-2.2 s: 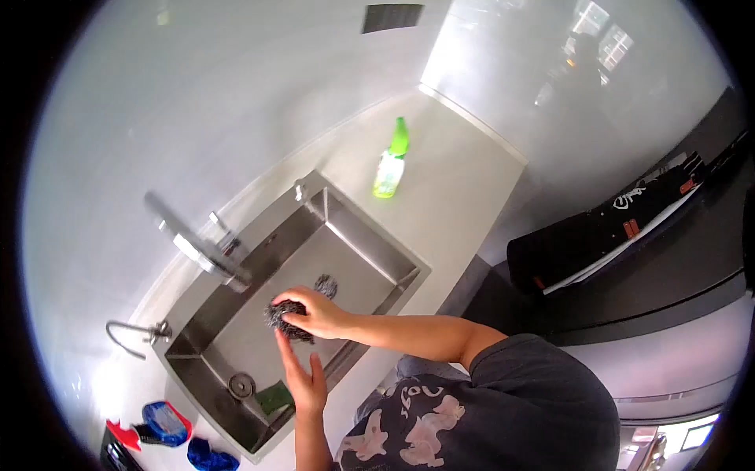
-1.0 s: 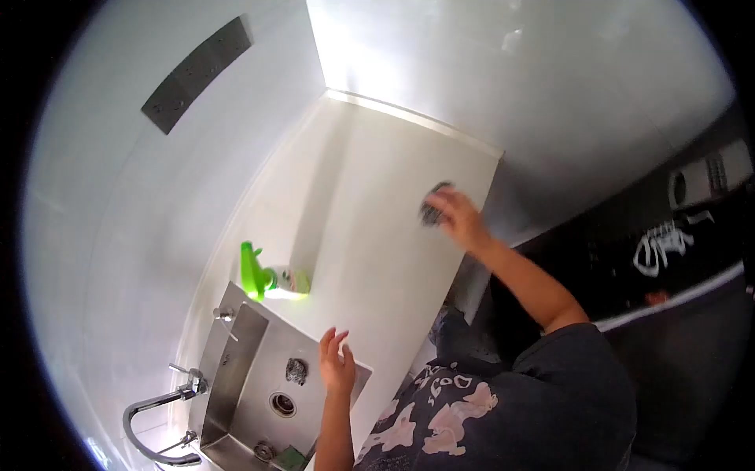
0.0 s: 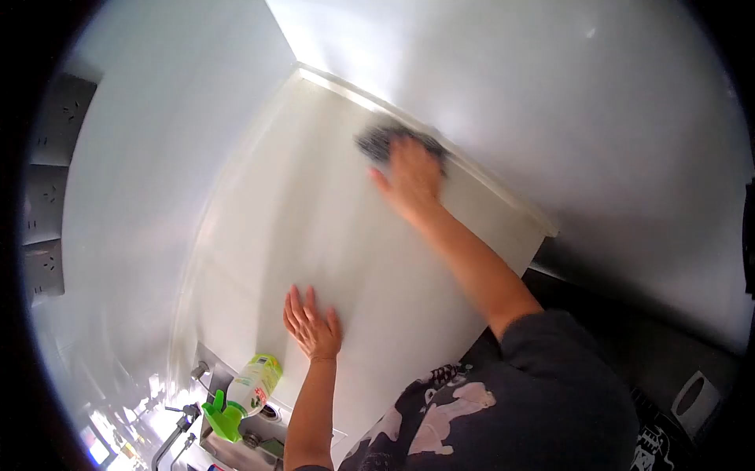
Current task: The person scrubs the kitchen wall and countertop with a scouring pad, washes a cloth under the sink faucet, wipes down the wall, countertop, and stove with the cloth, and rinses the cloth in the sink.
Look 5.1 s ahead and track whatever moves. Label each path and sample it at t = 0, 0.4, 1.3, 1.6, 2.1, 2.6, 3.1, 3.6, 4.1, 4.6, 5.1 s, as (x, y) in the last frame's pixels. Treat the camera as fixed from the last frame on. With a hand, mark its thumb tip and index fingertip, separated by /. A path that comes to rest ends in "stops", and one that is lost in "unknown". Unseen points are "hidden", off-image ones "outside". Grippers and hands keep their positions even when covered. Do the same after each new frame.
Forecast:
steel wool scouring pad: (395, 144) (425, 164) (295, 111) (282, 79) (232, 174) (195, 249) (198, 247) (201, 243) (174, 342) (282, 112) (422, 154)
left hand: (329, 308)/(309, 288) (328, 309)/(307, 290) (326, 312)/(305, 291) (325, 311)/(304, 292) (329, 311)/(306, 292) (326, 313)/(300, 293) (322, 316)/(294, 297) (323, 317)/(295, 298) (325, 313)/(307, 296) (329, 311)/(302, 292) (327, 311)/(303, 291)
right hand: (373, 170)/(399, 141) (404, 194)/(430, 162) (296, 122)/(297, 110) (288, 92)/(276, 82) (237, 179)/(232, 175) (197, 267)/(189, 265) (204, 254)/(188, 254) (215, 247)/(190, 252) (181, 350)/(170, 349) (281, 118)/(267, 108) (420, 158)/(412, 137)

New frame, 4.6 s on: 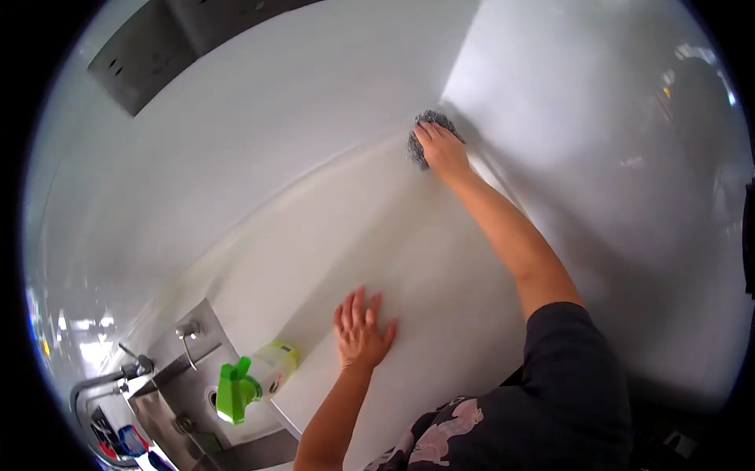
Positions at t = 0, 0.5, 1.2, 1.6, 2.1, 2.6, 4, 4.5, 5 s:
steel wool scouring pad: (431, 135) (517, 221) (541, 249) (568, 299) (572, 304) (674, 210) (670, 25) (623, 169) (599, 264)
left hand: (395, 323)/(379, 295) (393, 322)/(380, 295) (394, 323)/(386, 298) (404, 322)/(396, 299) (400, 318)/(389, 296) (398, 323)/(385, 299) (395, 329)/(380, 304) (396, 323)/(382, 299) (394, 322)/(385, 298)
right hand: (427, 139)/(421, 125) (514, 223)/(515, 205) (535, 257)/(536, 243) (565, 305)/(568, 291) (569, 310)/(572, 295) (657, 221)/(658, 200) (662, 31)/(649, 12) (617, 198)/(611, 180) (596, 281)/(589, 266)

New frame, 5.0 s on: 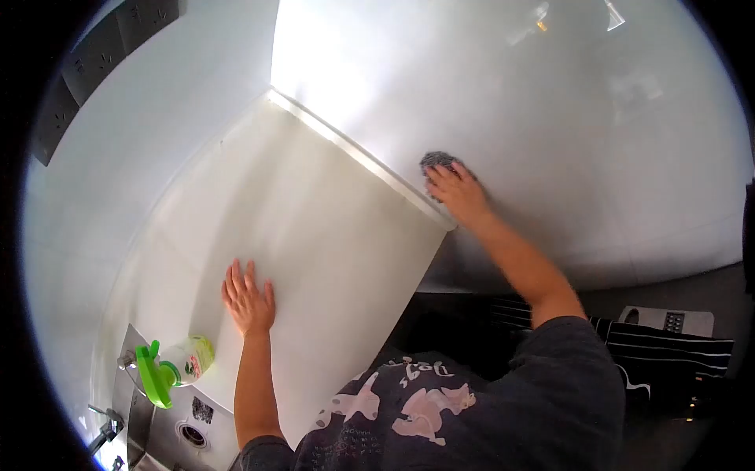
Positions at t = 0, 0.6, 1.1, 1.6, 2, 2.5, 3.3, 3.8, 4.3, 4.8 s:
steel wool scouring pad: (440, 170) (446, 221) (344, 141) (386, 176) (306, 112) (271, 97) (153, 226) (167, 209) (274, 112) (282, 327)
left hand: (265, 282)/(249, 262) (265, 278)/(249, 259) (264, 280)/(247, 261) (265, 282)/(249, 263) (264, 283)/(247, 262) (265, 280)/(244, 262) (262, 283)/(239, 267) (264, 283)/(241, 265) (267, 285)/(245, 267) (240, 461)/(229, 454)
right hand: (442, 185)/(431, 175) (446, 228)/(434, 216) (333, 153)/(328, 147) (373, 180)/(367, 169) (291, 123)/(288, 118) (258, 103)/(253, 95) (138, 252)/(132, 253) (157, 230)/(152, 227) (266, 121)/(256, 106) (273, 377)/(246, 365)

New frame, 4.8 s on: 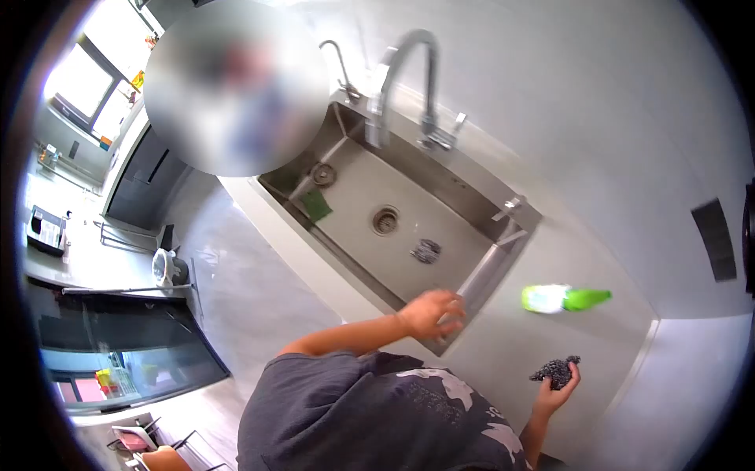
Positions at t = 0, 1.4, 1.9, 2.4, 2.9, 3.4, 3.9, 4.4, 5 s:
steel wool scouring pad: (554, 372) (384, 234) stops
blue cloth: hidden (277, 177) (294, 188) (379, 201) (392, 210) (388, 185) (390, 213) (389, 198) (381, 218)
left hand: (456, 326)/(463, 314) (260, 169)/(262, 165) (276, 174)/(281, 169) (361, 188)/(368, 183) (393, 180)/(406, 179) (395, 175)/(411, 191) (381, 201)/(393, 192) (379, 216)/(390, 194) (371, 216)/(383, 201)
right hand: (551, 379)/(571, 365) (398, 204)/(397, 206) (401, 191)/(400, 188) (374, 188)/(367, 196) (393, 199)/(400, 208) (360, 167)/(382, 178) (398, 195)/(409, 201) (377, 173)/(378, 177) (454, 144)/(473, 143)

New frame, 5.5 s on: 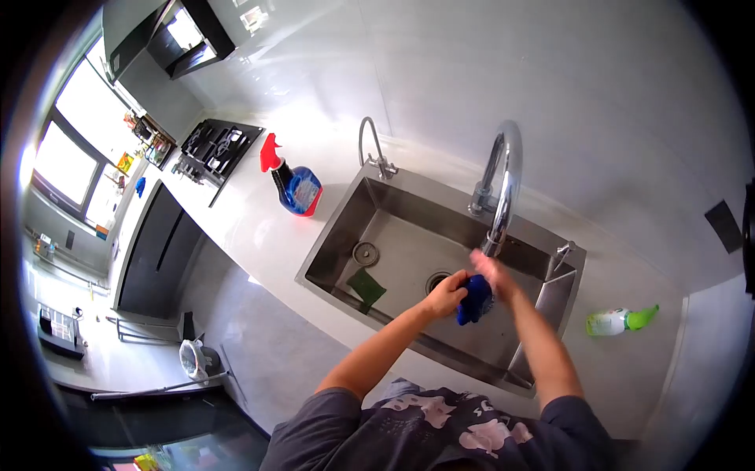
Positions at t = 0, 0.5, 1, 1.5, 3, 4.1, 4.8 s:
blue cloth: (474, 298) (480, 309) (500, 321) (504, 315) (486, 327) (647, 415) hidden
left hand: (465, 294)/(478, 280) (473, 295)/(484, 281) (490, 314)/(523, 312) (500, 323)/(505, 310) (474, 337)/(485, 318) (659, 397)/(662, 393) (644, 412)/(650, 410)
right hand: (484, 257)/(474, 257) (509, 301)/(469, 301) (484, 327)/(484, 315) (507, 318)/(508, 307) (494, 330)/(495, 321) (646, 415)/(658, 409) unknown

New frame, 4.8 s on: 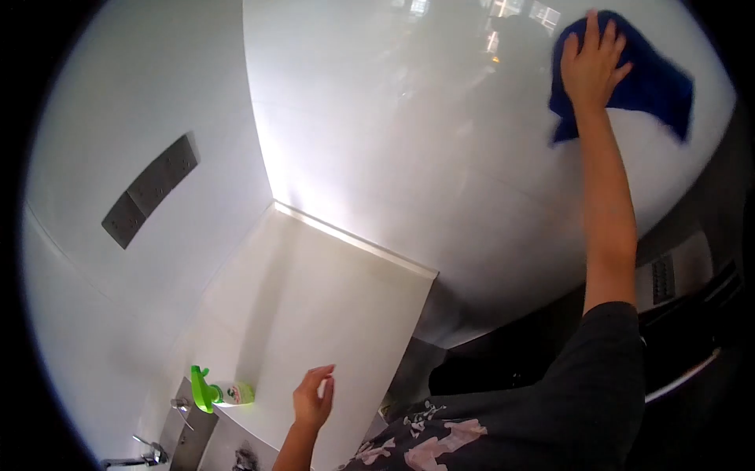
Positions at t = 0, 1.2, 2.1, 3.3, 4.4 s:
blue cloth: (619, 77) (360, 174) (289, 29) (413, 269) (278, 233)
left hand: (331, 379)/(330, 369) (293, 410)/(291, 403) (296, 397)/(295, 392) (278, 408)/(278, 402) (299, 442)/(299, 439)
right hand: (572, 34)/(589, 10) (371, 178)/(366, 176) outside (414, 284)/(414, 282) (265, 226)/(272, 222)

